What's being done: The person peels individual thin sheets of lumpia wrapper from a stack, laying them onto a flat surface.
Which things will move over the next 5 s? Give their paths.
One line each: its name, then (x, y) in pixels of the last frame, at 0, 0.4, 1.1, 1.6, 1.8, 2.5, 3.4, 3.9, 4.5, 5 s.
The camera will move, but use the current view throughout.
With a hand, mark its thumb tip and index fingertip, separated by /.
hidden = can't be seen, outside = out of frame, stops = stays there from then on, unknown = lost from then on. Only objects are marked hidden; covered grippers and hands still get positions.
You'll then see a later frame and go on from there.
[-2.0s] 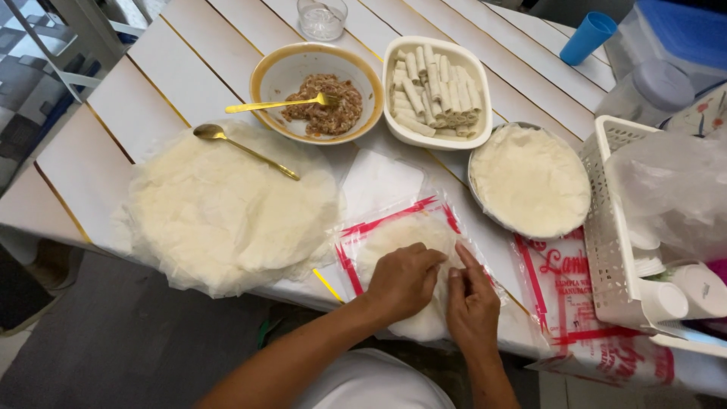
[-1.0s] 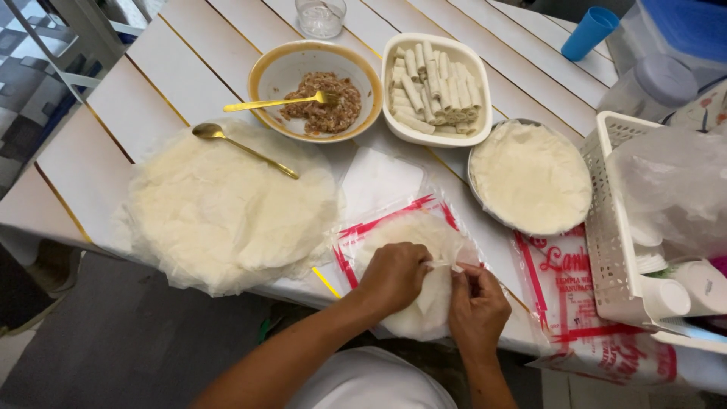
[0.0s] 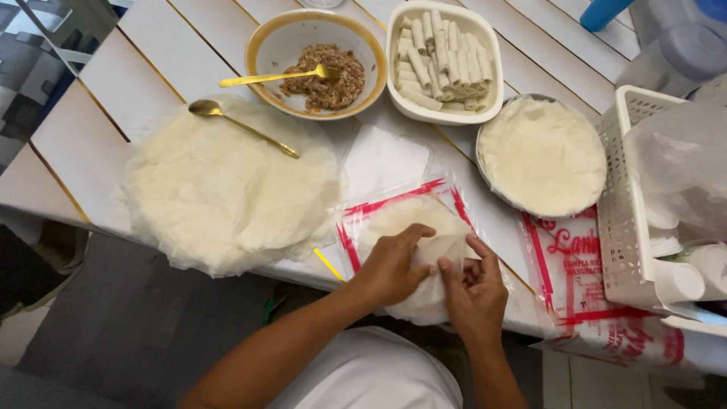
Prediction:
thin lumpia wrapper sheet: (436, 261) (435, 259) (431, 253) (439, 258) (440, 258) (429, 257) (423, 262) (436, 244) (456, 240) (450, 246)
small stack of lumpia wrappers: (418, 259) (418, 259) (418, 259) (418, 259) (418, 259) (410, 271) (413, 288) (424, 278) (451, 261) (443, 273)
clear plastic bag with red border: (407, 233) (407, 233) (407, 233) (407, 233) (407, 233) (414, 244) (415, 255) (425, 254) (447, 251) (439, 260)
left hand: (430, 268)/(432, 232) (425, 264)/(425, 233) (409, 250)/(410, 222) (436, 250)/(434, 233) (439, 235)/(433, 240) (431, 225)/(422, 225) (416, 242)/(407, 249) (421, 221)/(414, 231) (444, 266)/(423, 270) (419, 238)/(402, 250)
right hand: (445, 259)/(467, 238) (444, 266)/(466, 243) (442, 265)/(466, 239) (444, 264)/(460, 248) (450, 263)/(466, 247) (428, 281)/(459, 247) (441, 267)/(463, 234) (444, 263)/(452, 252) (454, 273)/(461, 267) (461, 279)/(472, 280)

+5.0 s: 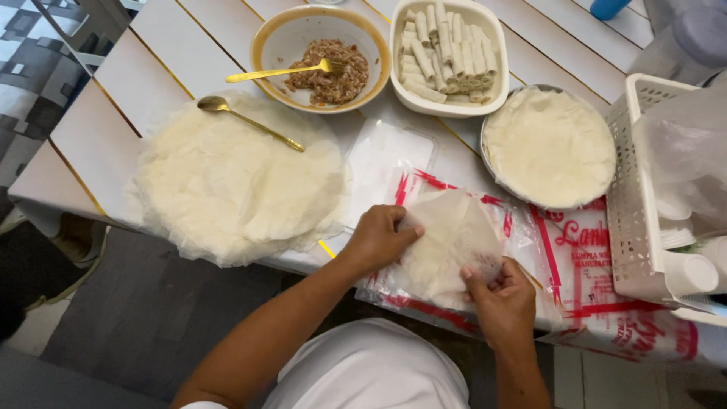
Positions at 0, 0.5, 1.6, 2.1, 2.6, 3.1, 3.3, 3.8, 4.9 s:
left hand: (422, 229)/(405, 241) (415, 228)/(398, 237) (415, 238)/(408, 222) (437, 231)/(421, 226) (432, 211)/(415, 223) (418, 206)/(403, 218) (416, 205)/(405, 217) (405, 201)/(392, 214) (418, 200)/(405, 203)
right hand: (464, 269)/(475, 271) (464, 271)/(474, 261) (445, 278)/(470, 259) (442, 281)/(467, 254) (463, 255)/(467, 263) (466, 259)/(471, 275) (469, 260)/(478, 266) (469, 262)/(475, 282) (443, 283)/(482, 262)

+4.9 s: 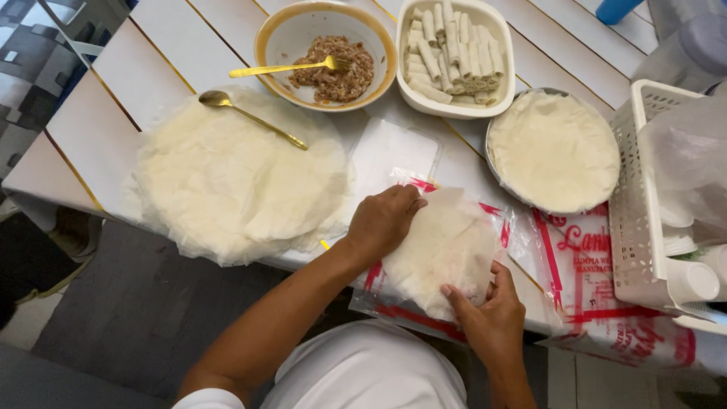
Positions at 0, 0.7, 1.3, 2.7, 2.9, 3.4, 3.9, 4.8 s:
thin lumpia wrapper sheet: (444, 245) (443, 243) (439, 236) (446, 239) (445, 239) (448, 237) (439, 245) (430, 242)
left hand: (422, 202)/(408, 205) (424, 206)/(415, 207) (412, 231)/(413, 229) (412, 212)/(413, 210) (413, 208)/(419, 205) (435, 227)/(430, 220) (392, 266)/(390, 246) (410, 306)/(407, 279)
right hand: (445, 287)/(485, 266) (453, 284)/(489, 261) (477, 280)/(496, 266) (411, 285)/(413, 272) (410, 286)/(412, 273) (429, 280)/(445, 258) (439, 274)/(442, 269) (431, 250)/(441, 247)

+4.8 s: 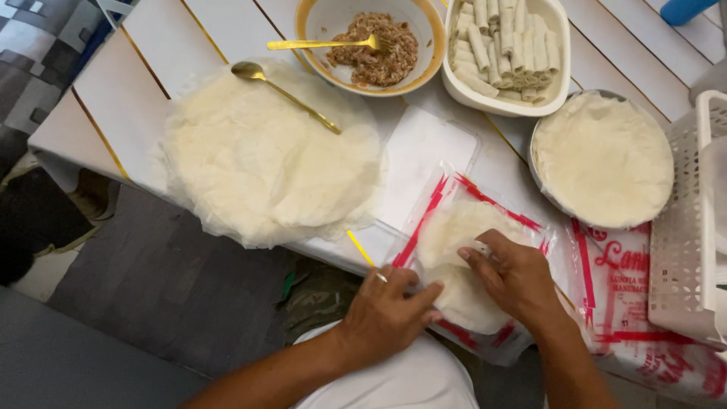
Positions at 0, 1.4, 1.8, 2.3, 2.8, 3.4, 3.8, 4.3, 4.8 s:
thin lumpia wrapper sheet: (463, 245) (462, 232) (469, 242) (471, 234) (487, 227) (491, 225) (502, 221) (520, 216) (498, 257)
left hand: (442, 312)/(441, 284) (425, 296)/(427, 275) (449, 301)/(439, 282) (446, 294)/(437, 280) (447, 295)/(434, 283) (461, 293)/(451, 265) (460, 292)/(448, 266) (460, 293)/(448, 268) (447, 277)/(444, 275)
right hand: (465, 254)/(474, 251) (466, 207)/(489, 228) (488, 269)/(484, 260) (489, 242)/(502, 236) (517, 215)/(525, 223) (521, 207)/(528, 215) (540, 206)/(547, 231) (569, 209)/(571, 232) (478, 311)/(465, 298)

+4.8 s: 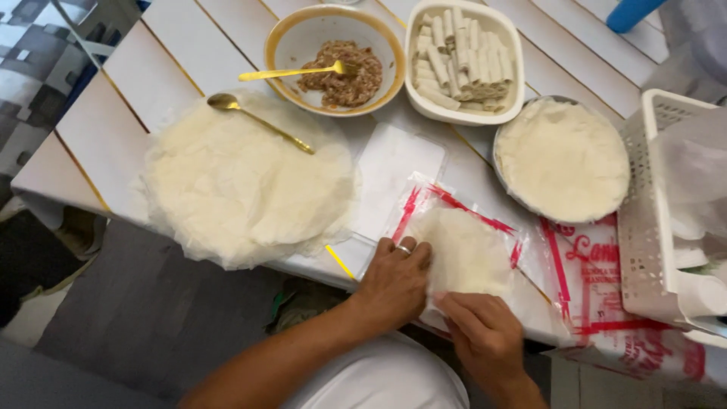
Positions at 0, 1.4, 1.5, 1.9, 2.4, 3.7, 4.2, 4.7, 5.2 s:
thin lumpia wrapper sheet: (466, 257) (523, 227) (535, 230) (567, 227) (523, 268) (320, 223) (250, 173) (247, 170) (251, 174)
left hand: (423, 282)/(420, 280) (441, 289)/(437, 254) (441, 289)/(438, 254) (441, 290)/(437, 255) (480, 300)/(455, 219) (260, 212)/(266, 209) (187, 134)/(191, 137) (189, 134)/(173, 121) (192, 145)/(160, 110)
right hand: (452, 311)/(439, 300) (589, 226)/(584, 208) (593, 225)/(586, 206) (635, 220)/(626, 214) (519, 193)/(535, 196) (335, 178)/(342, 162) (359, 218)/(366, 179) (412, 259)/(425, 226) (457, 326)/(479, 276)

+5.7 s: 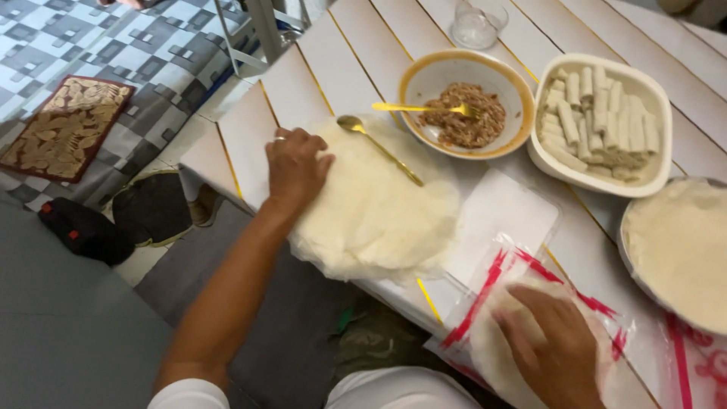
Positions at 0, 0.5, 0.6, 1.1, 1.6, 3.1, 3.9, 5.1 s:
gold spoon: (383, 150) (369, 139) (366, 138) (364, 148) (360, 159) stops
thin lumpia wrapper sheet: (517, 341) (517, 341) (517, 341) (517, 341) (517, 341) (542, 324) (549, 318) (526, 313)
left hand: (331, 158)/(324, 149) (322, 176)/(321, 167) (321, 176)/(319, 165) (330, 183)/(327, 165) (358, 209)/(355, 187) (548, 401)/(544, 365) (553, 378)/(549, 380) (534, 301)/(526, 287)
right hand: (506, 309)/(506, 300) (396, 171)/(394, 161) (391, 169)/(392, 161) (375, 174)/(370, 159) (526, 308)/(539, 298) (581, 365)/(581, 368) (590, 338)/(604, 317) (542, 334)/(560, 325)

